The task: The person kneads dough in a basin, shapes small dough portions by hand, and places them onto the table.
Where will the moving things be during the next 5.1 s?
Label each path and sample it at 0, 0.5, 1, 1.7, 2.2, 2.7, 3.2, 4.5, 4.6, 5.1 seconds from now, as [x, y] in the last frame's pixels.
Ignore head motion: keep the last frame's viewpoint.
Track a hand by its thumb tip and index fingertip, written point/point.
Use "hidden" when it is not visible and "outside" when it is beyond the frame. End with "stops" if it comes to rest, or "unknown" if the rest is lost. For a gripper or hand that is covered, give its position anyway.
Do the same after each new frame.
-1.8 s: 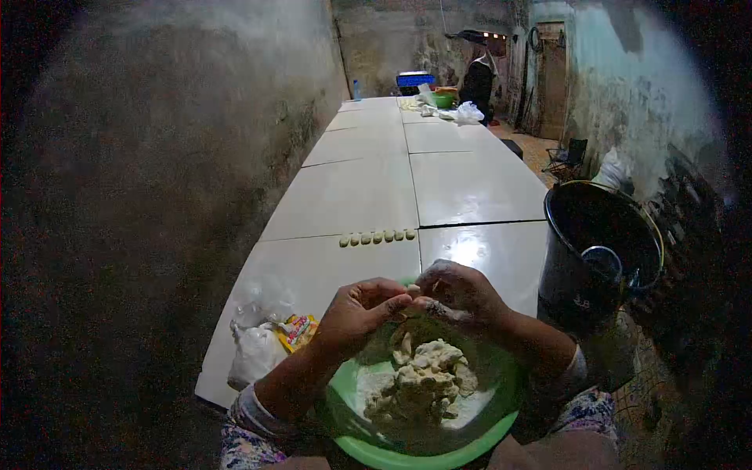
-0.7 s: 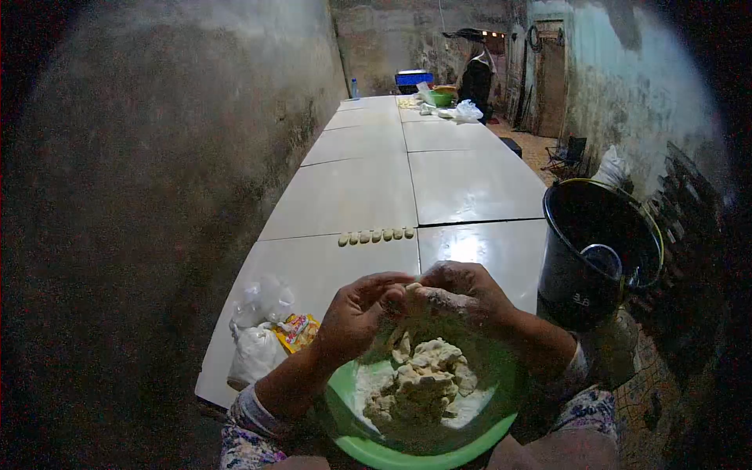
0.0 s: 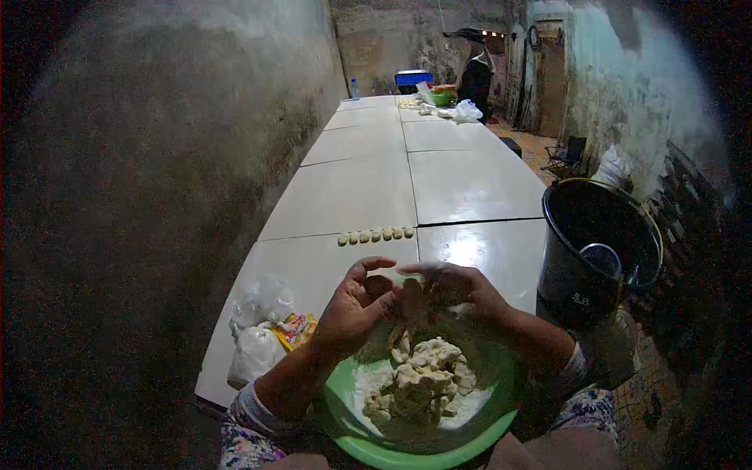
small oval dough piece: [412, 298] [426, 294] [419, 294] [417, 295] [410, 293] [407, 296] [405, 298] [415, 235] [403, 230] [349, 241]
left hand: [400, 288]/[393, 260] [407, 296]/[394, 259] [405, 298]/[393, 258] [386, 278]/[383, 251] [345, 253]/[410, 271] [342, 253]/[406, 270] [341, 252]/[401, 266] [318, 324]/[330, 296] [304, 324]/[316, 295] [314, 321]/[327, 294]
right hand: [427, 308]/[409, 270] [416, 308]/[407, 276] [418, 306]/[413, 270] [421, 314]/[412, 286] [416, 337]/[397, 260] [413, 346]/[392, 276] [424, 314]/[407, 271] [421, 227]/[425, 225] [408, 221]/[412, 220] [352, 241]/[356, 239]

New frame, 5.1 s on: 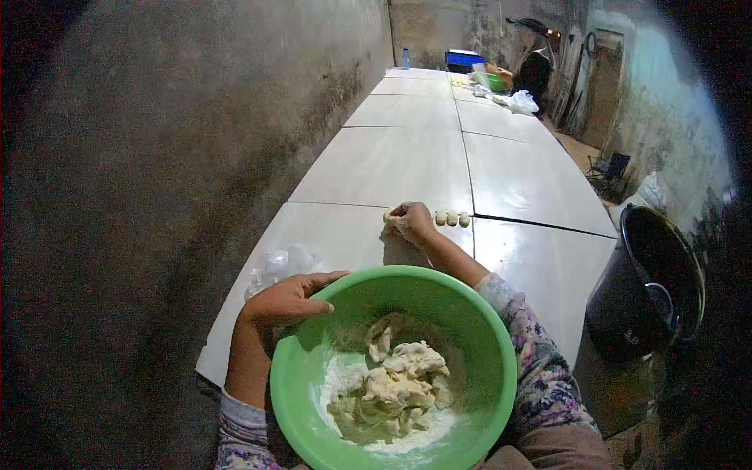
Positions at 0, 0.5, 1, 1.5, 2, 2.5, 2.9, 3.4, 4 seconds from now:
small oval dough piece: [389, 220] [389, 229] [390, 232] [376, 229] stops
large floury dough lump: [392, 389] [392, 389] [392, 389] [392, 389] [392, 389] [412, 416] [415, 409] [422, 417] [424, 412]
left hand: [331, 308]/[351, 277] [333, 307]/[351, 276] [336, 309]/[354, 277] [335, 309]/[355, 277] [349, 311]/[377, 283] [397, 320]/[408, 262] [417, 373]/[465, 310] [434, 318]/[444, 308] [403, 342]/[405, 337]
right hand: [387, 217]/[392, 214] [392, 219]/[395, 217] [392, 228]/[394, 223] [407, 217]/[403, 206] [426, 359]/[416, 354] [445, 384]/[441, 373] [435, 365]/[434, 342] [475, 427]/[464, 420] [450, 397]/[439, 375]

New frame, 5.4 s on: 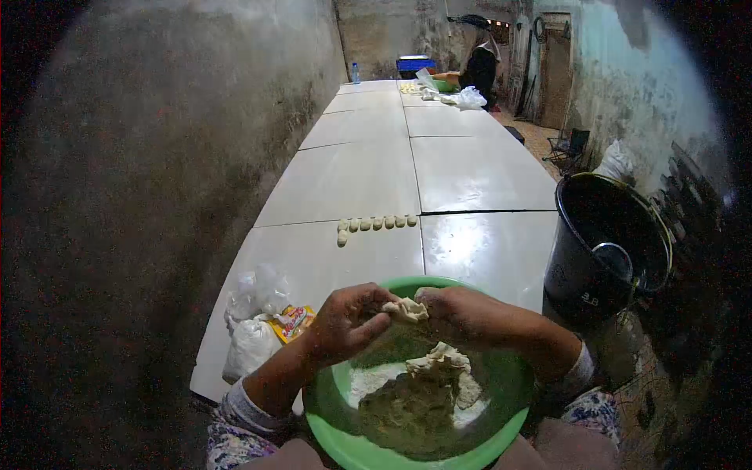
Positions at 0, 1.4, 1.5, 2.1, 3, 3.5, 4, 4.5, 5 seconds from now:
small dough portion: [405, 310] [391, 322] [395, 329] [409, 337] [410, 337] [363, 314] [385, 310] [366, 298] [365, 295]
left hand: [390, 315]/[397, 306] [375, 296]/[378, 282] [385, 318]/[390, 304] [403, 335]/[407, 322] [400, 333]/[399, 327] [356, 288]/[351, 322] [385, 298]/[396, 287] [356, 268]/[372, 298] [370, 290]/[378, 291]
right hand: [422, 319]/[416, 316] [433, 346]/[439, 328] [419, 346]/[420, 320] [433, 357]/[422, 350] [435, 354]/[426, 345] [444, 365]/[424, 349] [444, 362]/[427, 349] stops

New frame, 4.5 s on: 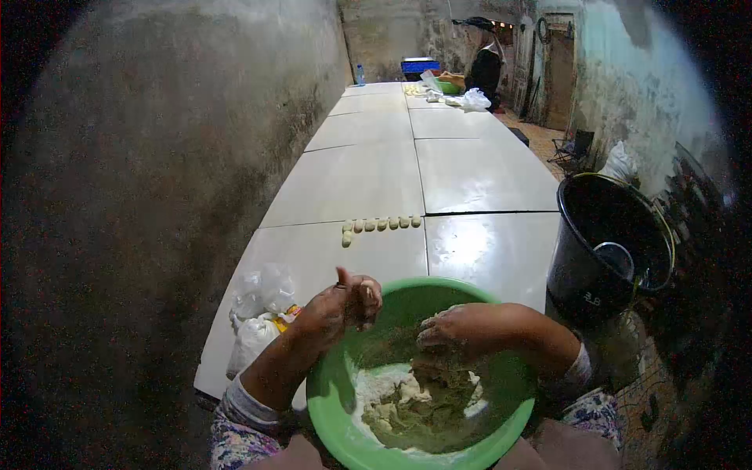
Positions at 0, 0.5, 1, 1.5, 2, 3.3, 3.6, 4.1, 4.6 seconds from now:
small dough portion: [368, 296] [366, 294] [370, 293] [363, 291] [362, 290] [399, 337] stops
left hand: [358, 266]/[373, 296] [371, 288]/[379, 289] [371, 284]/[382, 292] [352, 267]/[364, 297] [355, 277]/[372, 297] [398, 348]/[408, 338] [397, 330]/[405, 333] [397, 330]/[409, 337] [398, 338]/[405, 334]
right hand: [449, 361]/[425, 345] [450, 361]/[425, 343] [449, 356]/[420, 337] [450, 352]/[419, 336] [447, 362]/[423, 345] [423, 341]/[398, 332] [423, 337]/[403, 317] [423, 329]/[417, 316] [421, 333]/[410, 318]

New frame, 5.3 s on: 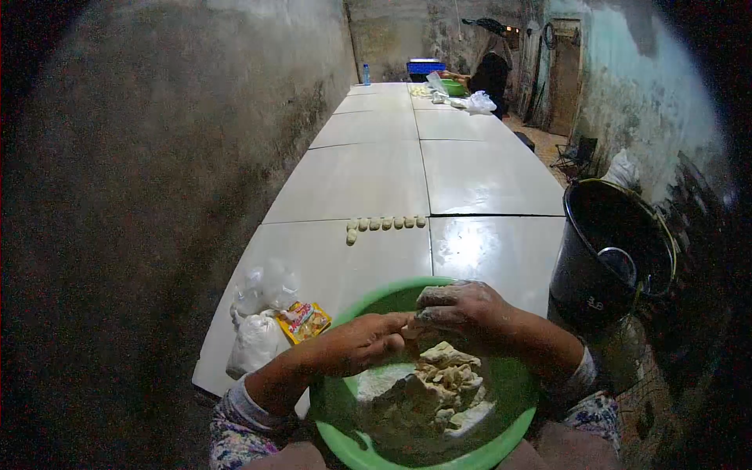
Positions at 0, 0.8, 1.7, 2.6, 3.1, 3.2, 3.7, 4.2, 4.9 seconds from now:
small dough portion: [409, 329] [408, 328] [408, 328] [408, 326] [405, 333] [405, 333] [411, 328] [403, 338] [384, 311]
left hand: [406, 331]/[420, 337] [407, 332]/[406, 337] [403, 334]/[409, 340] [402, 330]/[408, 336] [396, 332]/[396, 355] [396, 327]/[397, 355] [404, 338]/[413, 330] [402, 333]/[400, 352] [382, 304]/[396, 321]
right hand: [431, 332]/[416, 317] [427, 330]/[416, 311] [427, 333]/[416, 317] [430, 323]/[423, 311] [430, 335]/[403, 318] [426, 337]/[398, 315] [434, 333]/[414, 317] [430, 339]/[414, 325] [416, 338]/[391, 288]

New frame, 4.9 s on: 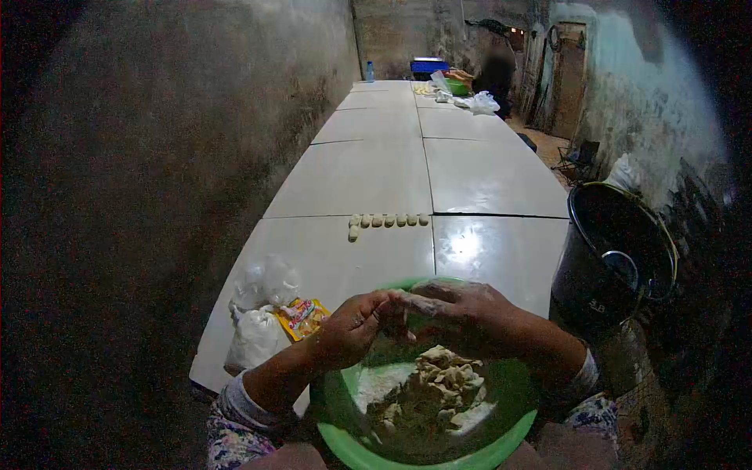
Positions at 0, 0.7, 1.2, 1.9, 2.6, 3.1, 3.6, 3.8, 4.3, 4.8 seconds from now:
small dough portion: [395, 308] [410, 315] [413, 320] [404, 325] [409, 316] [417, 315] [415, 366] [422, 363] [422, 361] [414, 375]
left hand: [394, 301]/[406, 318] [409, 318]/[416, 324] [409, 321]/[420, 313] [410, 331]/[412, 333] [407, 325]/[409, 327] [415, 313]/[421, 320] [426, 375]/[425, 361] [421, 372]/[416, 364] [432, 375]/[422, 357] [417, 377]/[417, 380]
right hand: [426, 335]/[402, 285] [432, 324]/[424, 299] [428, 327]/[412, 308] [429, 329]/[418, 313] [430, 324]/[418, 310] [432, 324]/[420, 309] [433, 360]/[427, 350] [433, 369]/[421, 350] [435, 368]/[422, 363] [431, 388]/[421, 369]

